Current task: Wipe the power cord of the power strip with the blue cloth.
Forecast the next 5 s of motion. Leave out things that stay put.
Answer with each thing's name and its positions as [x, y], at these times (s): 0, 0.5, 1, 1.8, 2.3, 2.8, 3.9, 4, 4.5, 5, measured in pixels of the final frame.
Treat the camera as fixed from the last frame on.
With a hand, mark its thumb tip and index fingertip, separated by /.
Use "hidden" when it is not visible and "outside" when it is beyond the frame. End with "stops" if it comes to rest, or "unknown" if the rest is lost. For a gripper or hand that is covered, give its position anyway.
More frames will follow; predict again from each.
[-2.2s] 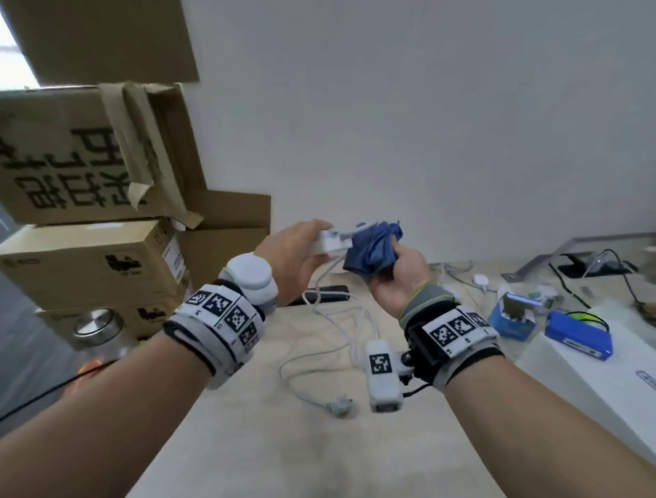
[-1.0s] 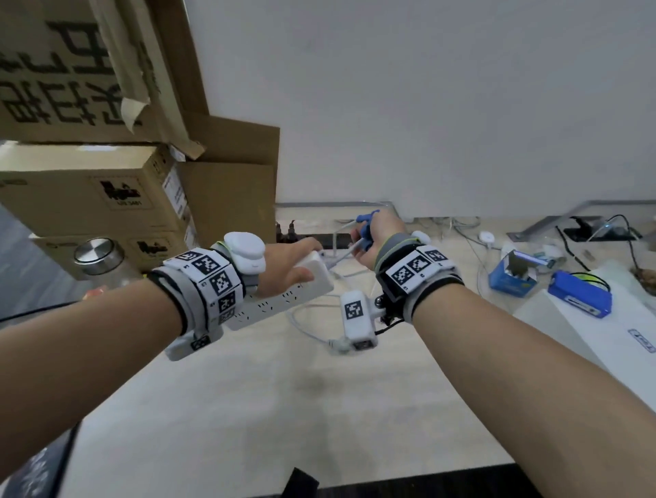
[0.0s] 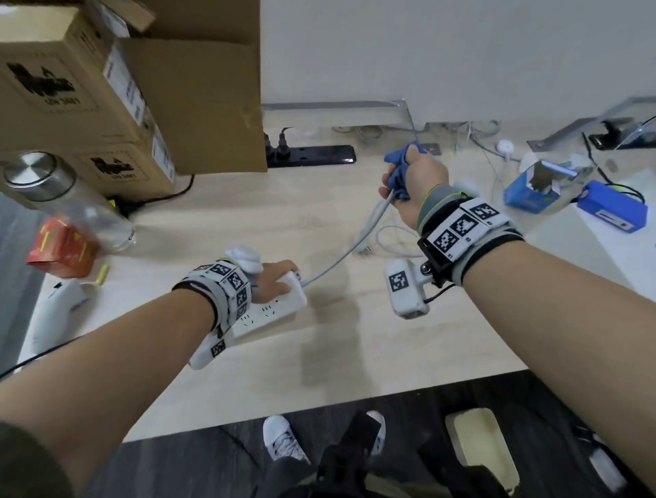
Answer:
white power strip with cord: [264, 312] [344, 249] [348, 232] [326, 234] [378, 192] [341, 238] [342, 236] [380, 201] [353, 263] [368, 243]
blue cloth: [399, 171] [408, 166] [378, 198] [346, 230] [350, 240] [365, 241] [353, 238] [344, 245] [373, 237] [445, 190]
left hand: [288, 284]/[294, 273] [323, 274]/[331, 270] [340, 241]/[341, 253] [301, 238]/[302, 241] [332, 264]/[320, 266] [347, 245]/[329, 262] [326, 246]/[333, 256] [327, 253]/[330, 262] [340, 265]/[339, 269] [320, 256]/[335, 260]
right hand: [410, 151]/[387, 162] [421, 151]/[400, 153] [381, 185]/[367, 191] [349, 232]/[347, 225] [326, 220]/[341, 234] [376, 236]/[371, 233] [363, 225]/[353, 223] [351, 223]/[343, 223] [397, 215]/[386, 213] [468, 154]/[452, 156]

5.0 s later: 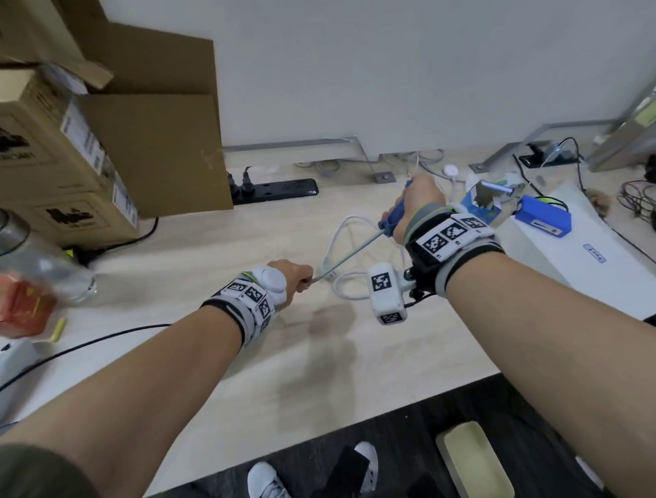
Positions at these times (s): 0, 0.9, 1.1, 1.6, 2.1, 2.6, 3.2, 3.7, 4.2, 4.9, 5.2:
white power strip with cord: [333, 268] [371, 259] [366, 272] [372, 245] [362, 269] [222, 298] [223, 319] [227, 312] [215, 305] [228, 311] [223, 288]
blue cloth: [396, 213] [391, 230] [405, 222] [407, 207] [376, 238] [415, 215] [395, 216] [398, 237] [403, 243] [395, 242] [395, 228]
left hand: [288, 285]/[303, 288] [363, 265]/[359, 284] [347, 287]/[341, 301] [358, 261]/[365, 279] [349, 282]/[345, 294] [295, 332]/[299, 331] [367, 261]/[374, 281] [363, 301]/[348, 305] [324, 349]/[318, 342] [372, 312]/[344, 316] [333, 299]/[316, 300]
right hand: [411, 181]/[397, 182] [398, 195]/[407, 205] [413, 183]/[423, 194] [419, 167]/[425, 187] [376, 198]/[374, 201] [418, 176]/[414, 187] [404, 172]/[411, 193] [399, 194]/[400, 202] [403, 208]/[411, 221] [394, 203]/[395, 209] [391, 194]/[394, 206]

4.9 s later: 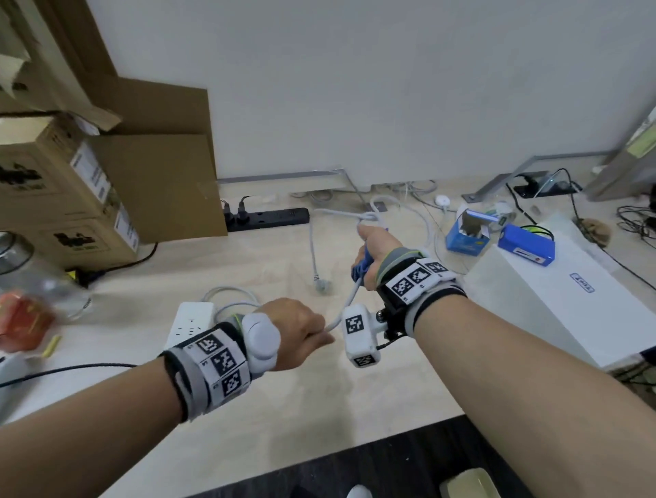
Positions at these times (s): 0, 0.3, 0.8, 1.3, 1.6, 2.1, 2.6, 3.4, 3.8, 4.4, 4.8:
white power strip with cord: [190, 327] [191, 305] [190, 322] [185, 380] [332, 253] [185, 306] [183, 378] [328, 299] [189, 323] [191, 310] [189, 304]
blue cloth: [362, 266] [362, 253] [344, 262] [359, 265] [367, 240] [349, 265] [354, 264] [374, 262] [365, 243] [359, 256] [364, 244]
left hand: [332, 334]/[306, 337] [298, 320]/[283, 321] [332, 279]/[327, 290] [324, 298]/[315, 294] [313, 257]/[312, 271] [326, 292]/[305, 297] [265, 308]/[265, 293] [304, 294]/[277, 310] [343, 287]/[353, 303] [322, 288]/[318, 292] [304, 298]/[291, 307]
right hand: [361, 229]/[361, 235] [358, 220]/[360, 232] [350, 216]/[342, 241] [375, 215]/[362, 239] [392, 195]/[376, 222] [344, 222]/[340, 239] [354, 230]/[349, 231] [378, 228]/[384, 236] [383, 198]/[367, 223] [357, 209]/[361, 228] [371, 185]/[373, 211]

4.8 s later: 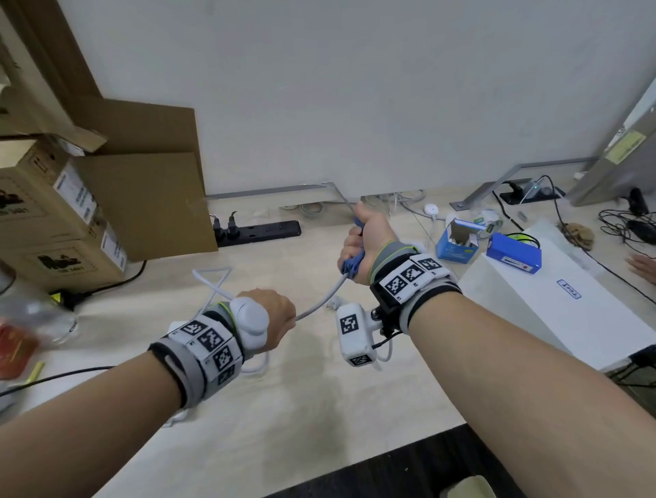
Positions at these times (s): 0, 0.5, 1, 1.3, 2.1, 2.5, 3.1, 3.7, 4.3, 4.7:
white power strip with cord: [178, 329] [172, 344] [175, 416] [165, 415] [167, 347] [173, 340] [165, 351] [169, 414] [163, 354] [175, 338]
blue cloth: [354, 261] [335, 263] [336, 290] [338, 285] [319, 267] [339, 279] [311, 284] [329, 295] [314, 275] [339, 280]
left hand: [295, 317]/[282, 326] [324, 279]/[329, 300] [314, 326]/[301, 334] [296, 345]/[287, 354] [313, 279]/[309, 306] [296, 346]/[285, 344] [309, 294]/[307, 313] [261, 355]/[270, 350] [307, 286]/[292, 311] [265, 361]/[247, 363]
right hand: [359, 202]/[362, 228] [326, 213]/[335, 239] [325, 242]/[335, 266] [332, 244]/[330, 261] [321, 224]/[329, 244] [336, 238]/[339, 251] [304, 231]/[309, 254] [327, 255]/[327, 272] [314, 238]/[326, 252] [341, 240]/[336, 250]

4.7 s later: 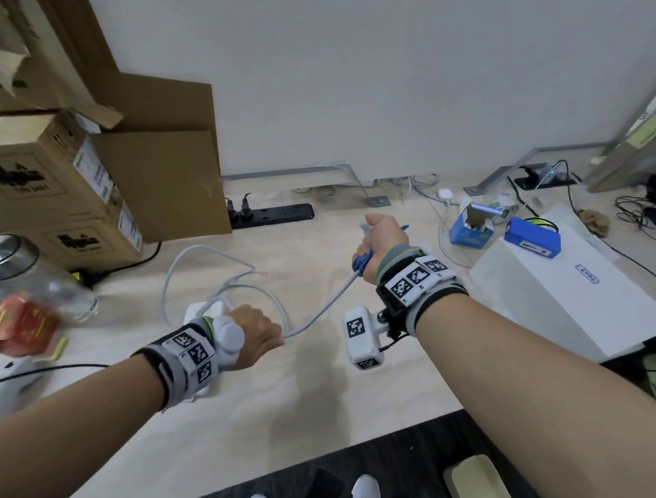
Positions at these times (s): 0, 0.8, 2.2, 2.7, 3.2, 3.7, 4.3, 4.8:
white power strip with cord: [200, 315] [193, 331] [198, 321] [198, 321] [191, 313] [187, 318] [184, 328] [174, 317]
blue cloth: [362, 261] [333, 264] [352, 271] [340, 271] [327, 269] [306, 262] [307, 244] [296, 276]
left hand: [289, 339]/[270, 341] [326, 274]/[324, 295] [332, 320]/[311, 325] [334, 286]/[319, 301] [316, 273]/[319, 300] [286, 273]/[297, 292] [291, 281]/[289, 289] [273, 298]/[284, 299]
right hand: [364, 220]/[359, 230] [330, 222]/[333, 235] [349, 231]/[351, 243] [334, 235]/[337, 251] [307, 229]/[305, 248] [303, 238]/[291, 241] [302, 241]/[294, 254] [289, 253]/[283, 268]

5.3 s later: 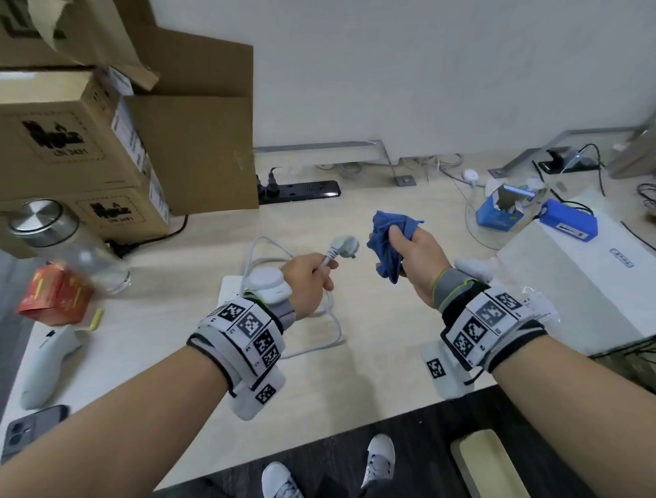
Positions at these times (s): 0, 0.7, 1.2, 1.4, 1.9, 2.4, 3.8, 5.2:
white power strip with cord: [231, 291] [344, 306] [268, 294] [269, 295] [269, 293] [257, 290] [351, 299] [315, 341]
blue cloth: [388, 242] [381, 255] [412, 209] [398, 200] [400, 207] [393, 194] [414, 195] [395, 179]
left hand: [322, 262]/[336, 264] [370, 245]/[365, 270] [378, 225]/[389, 240] [392, 225]/[396, 241] [397, 231]/[390, 238] [377, 222]/[374, 214] [365, 193]/[373, 221] [371, 173]/[383, 198]
right hand: [389, 227]/[377, 227] [379, 260]/[364, 235] [424, 187]/[404, 193] [394, 193]/[377, 191] [410, 187]/[386, 193] [393, 195]/[377, 195] [419, 171]/[401, 172] [399, 162]/[389, 164]

